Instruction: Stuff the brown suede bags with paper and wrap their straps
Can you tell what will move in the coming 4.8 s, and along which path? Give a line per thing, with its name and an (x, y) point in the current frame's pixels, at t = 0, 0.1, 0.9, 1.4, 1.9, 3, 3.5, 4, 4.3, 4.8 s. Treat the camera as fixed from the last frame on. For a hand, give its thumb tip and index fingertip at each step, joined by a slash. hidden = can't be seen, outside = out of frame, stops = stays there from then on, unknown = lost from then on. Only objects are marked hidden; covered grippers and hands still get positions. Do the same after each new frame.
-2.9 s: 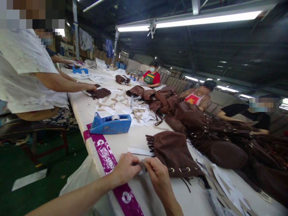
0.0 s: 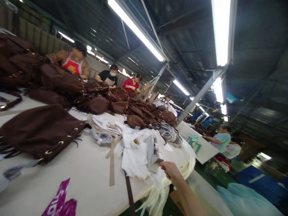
brown suede fringed bag: (43, 132) (43, 132) (43, 132) (43, 132) (43, 132) (43, 132) (43, 132) (43, 132) (43, 132) (48, 130)
coiled paper-wrapped strap: hidden hidden (22, 180) (18, 184) (26, 180) (29, 185) (32, 184) (36, 181) (28, 195) (12, 204)
right hand: (160, 161)/(160, 162) (152, 155)/(152, 154) (2, 193)/(12, 203) outside/(13, 194) (11, 193)/(28, 182) outside/(25, 187) (12, 190)/(36, 177) (12, 189)/(36, 172) (10, 196)/(45, 170) (80, 157)/(81, 157)

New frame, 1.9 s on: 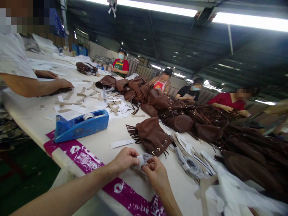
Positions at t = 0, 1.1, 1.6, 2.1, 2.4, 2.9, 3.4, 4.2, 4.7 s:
brown suede fringed bag: (153, 136) (153, 136) (153, 136) (153, 136) (153, 136) (151, 131) (152, 125) (154, 133) (150, 131)
coiled paper-wrapped strap: (143, 161) (145, 166) (146, 166) (144, 164) (142, 171) (137, 170) (193, 158) (178, 159) (178, 159)
left hand: (139, 163)/(140, 162) (143, 170)/(144, 169) (145, 173)/(144, 170) (134, 185)/(143, 165) (133, 159)/(137, 165) (156, 149)/(158, 145) (150, 111)/(153, 113) (136, 153)/(138, 152) (153, 169)/(153, 170)
right hand: (142, 165)/(147, 164) (145, 165)/(146, 167) (145, 165)/(148, 163) (144, 164)/(146, 159) (145, 169)/(150, 161) (171, 169)/(169, 168) (169, 145)/(166, 146) (155, 124)/(150, 124) (156, 173)/(151, 155)

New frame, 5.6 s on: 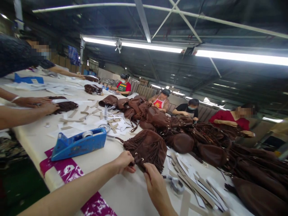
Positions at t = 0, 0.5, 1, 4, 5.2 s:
brown suede fringed bag: (148, 149) (145, 153) (145, 155) (144, 155) (143, 153)
white tissue paper sheet: hidden hidden hidden outside (140, 188)
left hand: (134, 162)/(135, 159) (135, 169)/(136, 174) (134, 171)/(136, 175) (136, 173)/(138, 180) (140, 172)/(135, 171)
right hand: (147, 173)/(141, 164) (139, 170)/(130, 155) (139, 166)/(132, 155) outside (143, 184)/(145, 179)

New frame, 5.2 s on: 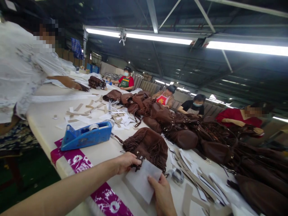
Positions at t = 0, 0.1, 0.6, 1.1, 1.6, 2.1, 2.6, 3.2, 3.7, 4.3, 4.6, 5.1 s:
white tissue paper sheet: (144, 179) (142, 184) (136, 189) (133, 183) (133, 177) (133, 177) (134, 178) (132, 173) (135, 173) (134, 179) (134, 176) (134, 182)
left hand: (145, 165)/(140, 164) (145, 165)/(141, 164) (141, 167)/(136, 165) (142, 160)/(136, 163) (139, 162)/(134, 163) (136, 164)/(133, 153) (137, 166)/(136, 162) (139, 168)/(137, 162) (136, 161)/(136, 163) (139, 169)/(137, 168) (140, 168)/(137, 168) (144, 170)/(139, 170)
right hand: (148, 176)/(149, 171) (147, 177)/(147, 173) (137, 177)/(137, 176) (143, 171)/(143, 172) (142, 165)/(140, 164) (142, 163)/(138, 163) (143, 169)/(141, 169) (137, 166)/(139, 169) (139, 164)/(139, 167) (137, 169)/(138, 169) (136, 172)/(139, 170) (142, 166)/(144, 163)

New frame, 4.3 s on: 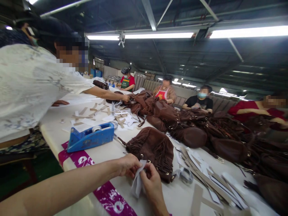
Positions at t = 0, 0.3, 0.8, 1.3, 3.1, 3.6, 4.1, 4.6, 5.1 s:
left hand: (142, 169)/(141, 168) (143, 168)/(141, 168) (148, 170)/(143, 170) (145, 168)/(142, 166) unknown
right hand: (140, 169)/(141, 169) (139, 172)/(142, 170) (145, 166)/(147, 163) (138, 175)/(143, 158) unknown

